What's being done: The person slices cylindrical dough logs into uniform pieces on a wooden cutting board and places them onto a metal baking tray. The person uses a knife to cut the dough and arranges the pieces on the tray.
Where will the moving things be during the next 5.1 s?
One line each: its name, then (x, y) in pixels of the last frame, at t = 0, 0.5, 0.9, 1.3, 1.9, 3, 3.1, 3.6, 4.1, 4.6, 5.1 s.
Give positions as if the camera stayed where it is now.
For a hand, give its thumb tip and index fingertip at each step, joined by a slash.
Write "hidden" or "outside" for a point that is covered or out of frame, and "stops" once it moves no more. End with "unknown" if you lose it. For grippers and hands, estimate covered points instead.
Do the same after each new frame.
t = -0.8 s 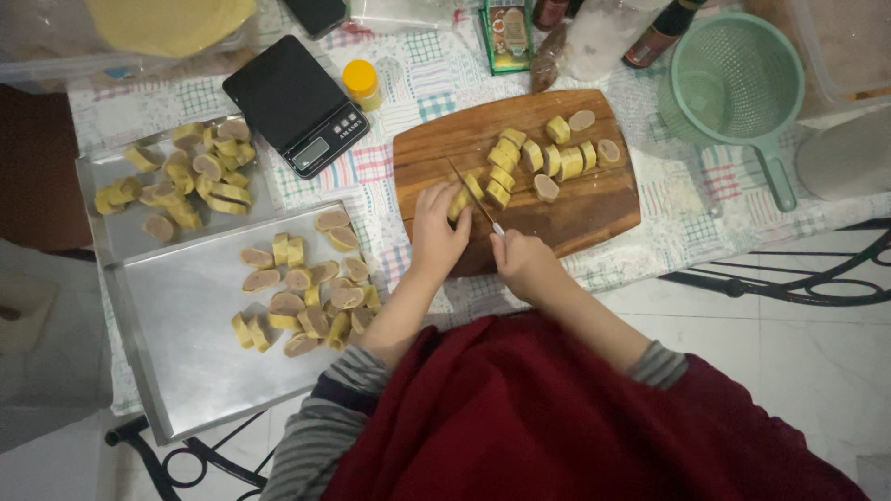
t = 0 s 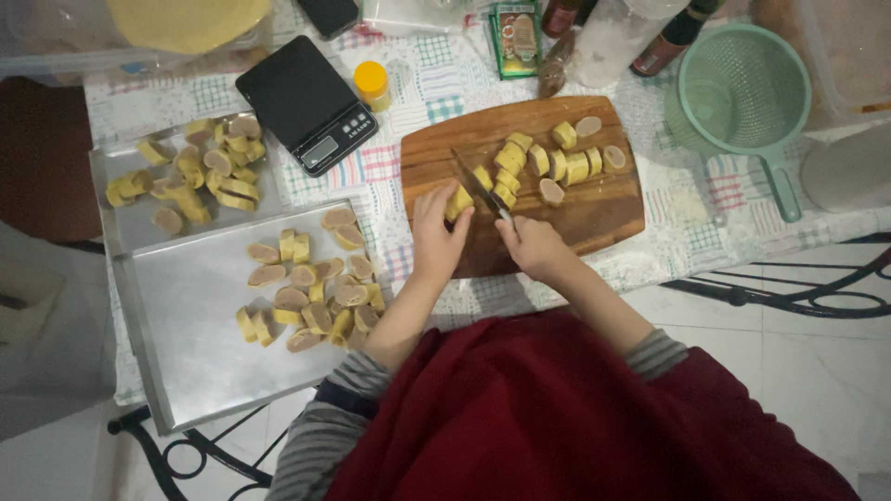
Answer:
kitchen knife: (484, 192) (477, 213) (478, 215) (482, 225) (468, 210) (472, 218) (472, 220) (467, 221) (459, 213) (467, 206) (490, 168)
short yellow dough log end: (459, 200) (452, 202) (451, 203) (451, 205) (451, 204) (445, 204) (446, 205) (444, 206) (444, 207) (441, 204) hidden
yellow filled dough slice: (483, 178) (474, 198) (474, 198) (476, 207) (477, 205) (498, 215) stops
yellow filled dough slice: hidden hidden hidden hidden hidden (461, 201) (461, 201) (461, 201) (456, 199) (479, 201) hidden
left hand: (471, 209)/(454, 183) (457, 217)/(443, 191) (455, 216)/(443, 193) (456, 217)/(444, 192) (458, 216)/(446, 193) (449, 217)/(437, 195) (449, 216)/(437, 196) (447, 216)/(437, 196) (448, 216)/(438, 198) (446, 212)/(436, 197) (468, 165)/(455, 132)
right hand: (500, 220)/(514, 237) (495, 245)/(514, 257) (496, 247)/(515, 261) (496, 257)/(514, 268) (482, 240)/(496, 258) (487, 252)/(506, 267) (488, 256)/(506, 270) (481, 254)/(496, 270) (470, 240)/(484, 257) (482, 234)/(495, 258) (509, 182)/(525, 214)

